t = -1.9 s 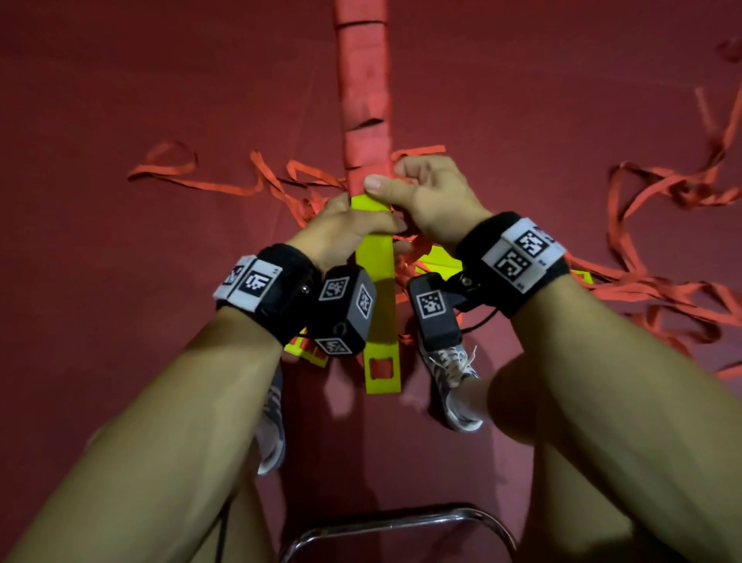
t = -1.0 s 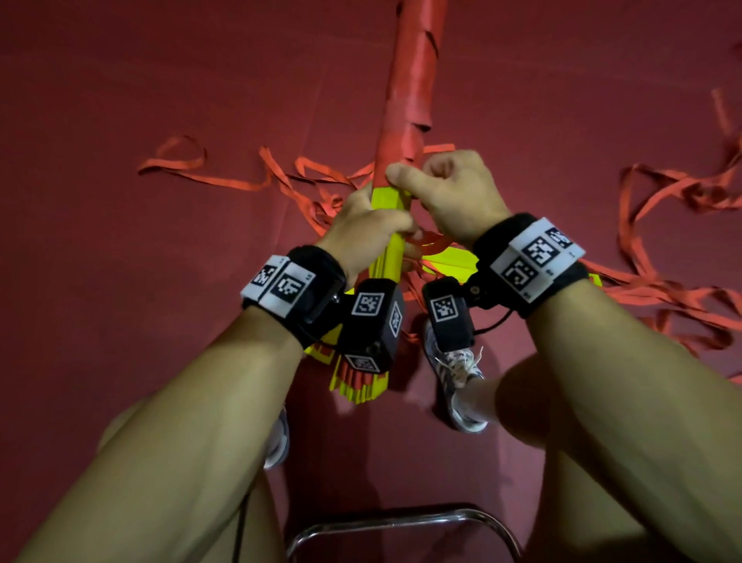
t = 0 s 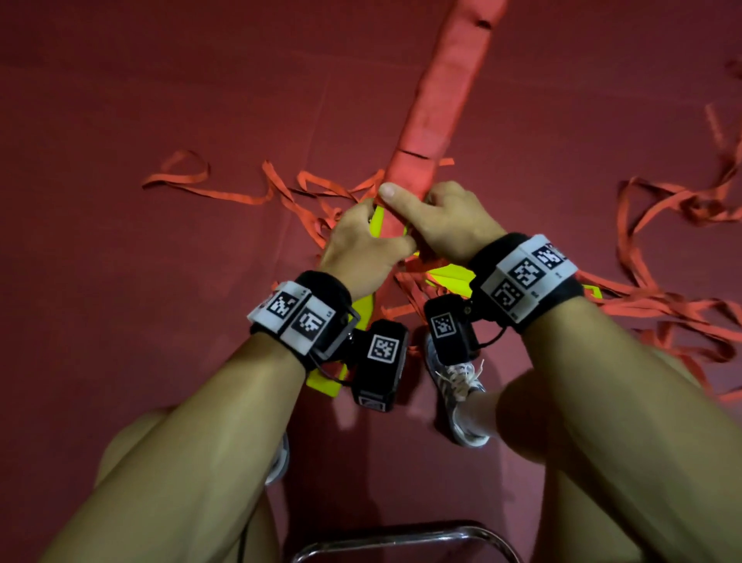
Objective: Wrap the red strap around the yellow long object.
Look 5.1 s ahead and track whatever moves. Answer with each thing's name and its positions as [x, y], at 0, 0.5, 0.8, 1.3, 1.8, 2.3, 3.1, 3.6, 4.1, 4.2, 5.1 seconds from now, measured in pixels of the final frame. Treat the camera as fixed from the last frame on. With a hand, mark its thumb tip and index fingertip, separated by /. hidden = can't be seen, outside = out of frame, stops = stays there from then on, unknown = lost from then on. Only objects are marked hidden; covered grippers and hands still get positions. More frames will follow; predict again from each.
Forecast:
bundle of long yellow slats: [380, 217] [390, 212] [389, 223] [379, 213] [374, 221] [391, 208] [372, 206] [398, 190] [387, 233] [387, 235] [386, 212]
long red strap: [413, 273] [431, 254] [417, 276] [409, 256] [406, 263] [420, 255] [406, 210] [414, 274] [423, 280] [423, 280] [415, 261]
left hand: [415, 238]/[404, 222] [417, 224]/[394, 186] [422, 235]/[395, 211] [409, 228]/[386, 214] [389, 247]/[384, 251] [424, 238]/[416, 238] [393, 235]/[388, 233] [404, 228]/[368, 184] [432, 263]/[434, 255] [427, 268]/[422, 265] [419, 235]/[401, 250]
right hand: [382, 186]/[413, 231] [393, 177]/[430, 214] [385, 183]/[417, 219] [378, 183]/[414, 213] [375, 203]/[410, 241] [384, 179]/[430, 215] [409, 228]/[417, 233] [367, 188]/[408, 225] [367, 221]/[410, 232] [369, 220]/[419, 231] [383, 177]/[415, 217]

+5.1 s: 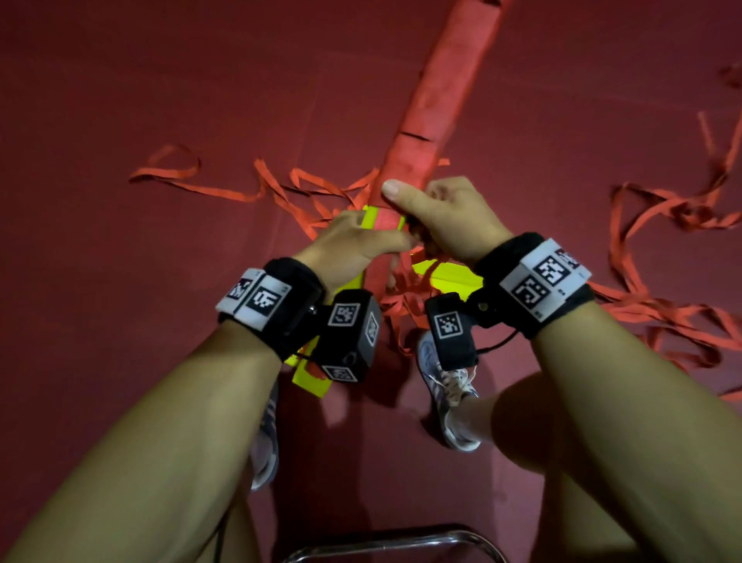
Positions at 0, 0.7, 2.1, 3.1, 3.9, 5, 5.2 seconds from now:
bundle of long yellow slats: [381, 218] [386, 217] [382, 205] [380, 224] [373, 235] [375, 221] [377, 219]
long red strap: [410, 269] [417, 262] [428, 258] [429, 280] [430, 286] [430, 277] [424, 269]
left hand: [415, 243]/[397, 257] [416, 234]/[411, 229] [425, 233]/[414, 229] [392, 232]/[385, 210] [387, 225]/[376, 223] [410, 239]/[393, 217] [410, 253]/[408, 257]
right hand: [380, 182]/[411, 224] [375, 196]/[412, 222] [382, 177]/[428, 211] [370, 186]/[416, 229] [359, 203]/[408, 235] [374, 198]/[396, 224] [375, 200]/[391, 217]

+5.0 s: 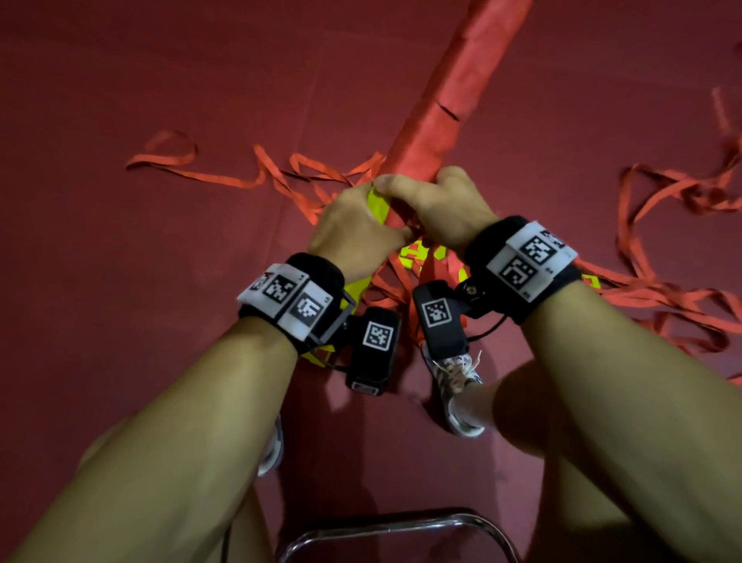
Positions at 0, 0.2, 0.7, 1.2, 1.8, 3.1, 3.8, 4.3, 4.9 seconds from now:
bundle of long yellow slats: [378, 205] [380, 203] [374, 214] [346, 192] [351, 193] [368, 202] [360, 202] [352, 192] [357, 192]
long red strap: [436, 262] [429, 254] [438, 263] [378, 250] [391, 257] [419, 264] [397, 271] [386, 252] [388, 250]
left hand: [414, 224]/[397, 201] [415, 238]/[413, 242] [388, 223]/[384, 228] [366, 195]/[354, 183] [384, 229]/[379, 229] [387, 215]/[379, 185] [393, 205]/[376, 193] [385, 214]/[376, 210] [391, 213]/[379, 188]
right hand: [377, 181]/[400, 208] [378, 183]/[395, 201] [362, 190]/[402, 221] [342, 177]/[397, 207] [350, 171]/[396, 204] [354, 165]/[390, 205] [346, 167]/[394, 208] [346, 164]/[391, 200] [355, 167]/[402, 203]

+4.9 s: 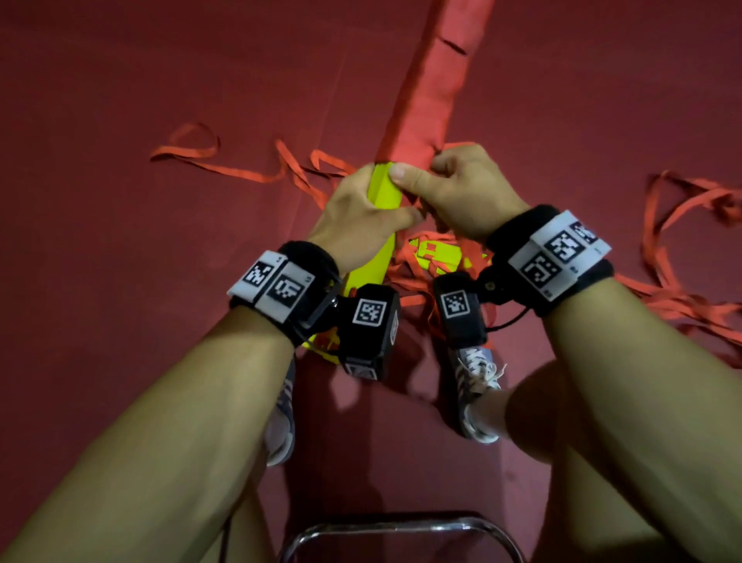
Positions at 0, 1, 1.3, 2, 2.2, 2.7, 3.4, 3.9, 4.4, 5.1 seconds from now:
bundle of long yellow slats: [385, 189] [380, 192] [395, 200] [384, 201] [391, 210] [392, 194] [391, 194] [393, 188] [384, 196] [388, 197]
long red strap: [414, 250] [409, 249] [419, 263] [414, 250] [417, 264] [429, 261] [461, 253] [452, 234] [410, 252] [416, 249]
left hand: [419, 212]/[408, 186] [395, 218]/[390, 222] [432, 218]/[407, 202] [407, 228]/[398, 212] [412, 224]/[402, 207] [419, 229]/[399, 186] [422, 234]/[403, 243] [437, 208]/[410, 201] [416, 215]/[396, 210] [411, 220]/[396, 236]
right hand: [385, 164]/[429, 202] [381, 170]/[418, 214] [386, 163]/[428, 208] [386, 174]/[432, 215] [384, 173]/[434, 222] [390, 161]/[425, 203] [396, 159]/[425, 202] [402, 161]/[434, 199] [389, 177]/[422, 208] [384, 167]/[422, 208]

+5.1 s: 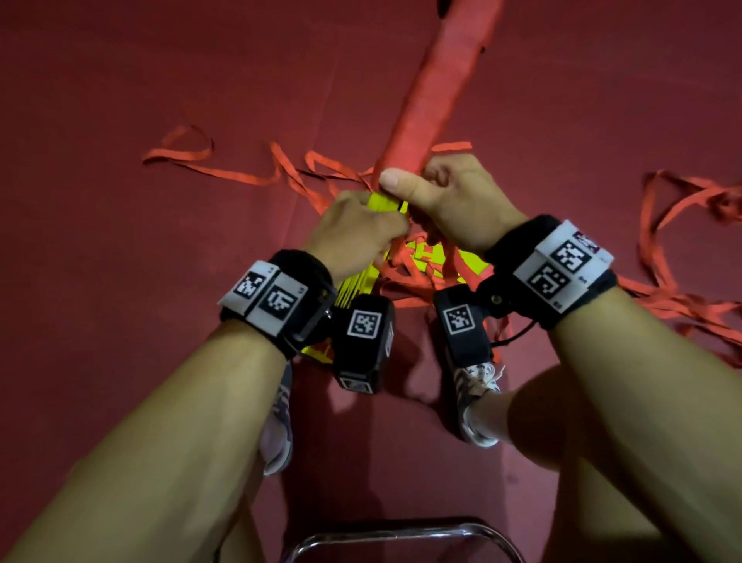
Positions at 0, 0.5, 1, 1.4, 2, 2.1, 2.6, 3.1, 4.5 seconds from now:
bundle of long yellow slats: [384, 203] [389, 208] [379, 211] [377, 214] [389, 194] [385, 200] [394, 208] [402, 213] [407, 196]
long red strap: [413, 255] [441, 250] [410, 268] [403, 267] [437, 248] [436, 253] [453, 262] [458, 251] [447, 250]
left hand: [407, 226]/[392, 242] [422, 238]/[408, 237] [407, 234]/[391, 241] [405, 229]/[382, 203] [420, 220]/[407, 195] [417, 239]/[408, 229] [417, 227]/[390, 229] [432, 240]/[422, 249] [451, 223]/[430, 200]
right hand: [380, 173]/[418, 213] [384, 185]/[421, 214] [379, 187]/[421, 227] [365, 181]/[397, 208] [385, 163]/[400, 175] [381, 176]/[398, 191] [384, 171]/[419, 210] [386, 190]/[427, 214] [402, 178]/[419, 185]

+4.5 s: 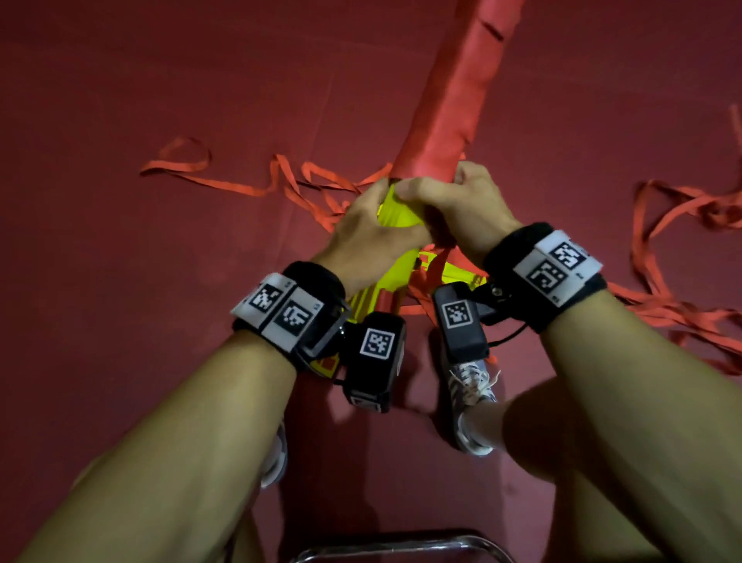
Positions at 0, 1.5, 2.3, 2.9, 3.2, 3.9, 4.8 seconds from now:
bundle of long yellow slats: [398, 209] [392, 216] [385, 218] [395, 232] [395, 215] [397, 221] [391, 224]
long red strap: [437, 261] [420, 272] [419, 280] [439, 287] [424, 289] [422, 276] [420, 277]
left hand: [441, 235]/[420, 213] [415, 239]/[390, 229] [403, 247]/[387, 250] [439, 265]/[418, 267] [413, 248]/[392, 253] [401, 234]/[397, 188] [421, 242]/[378, 228]
right hand: [392, 191]/[409, 198] [391, 187]/[432, 232] [373, 187]/[406, 231] [386, 199]/[414, 244] [374, 216]/[422, 246] [389, 175]/[404, 226] [387, 191]/[418, 241]

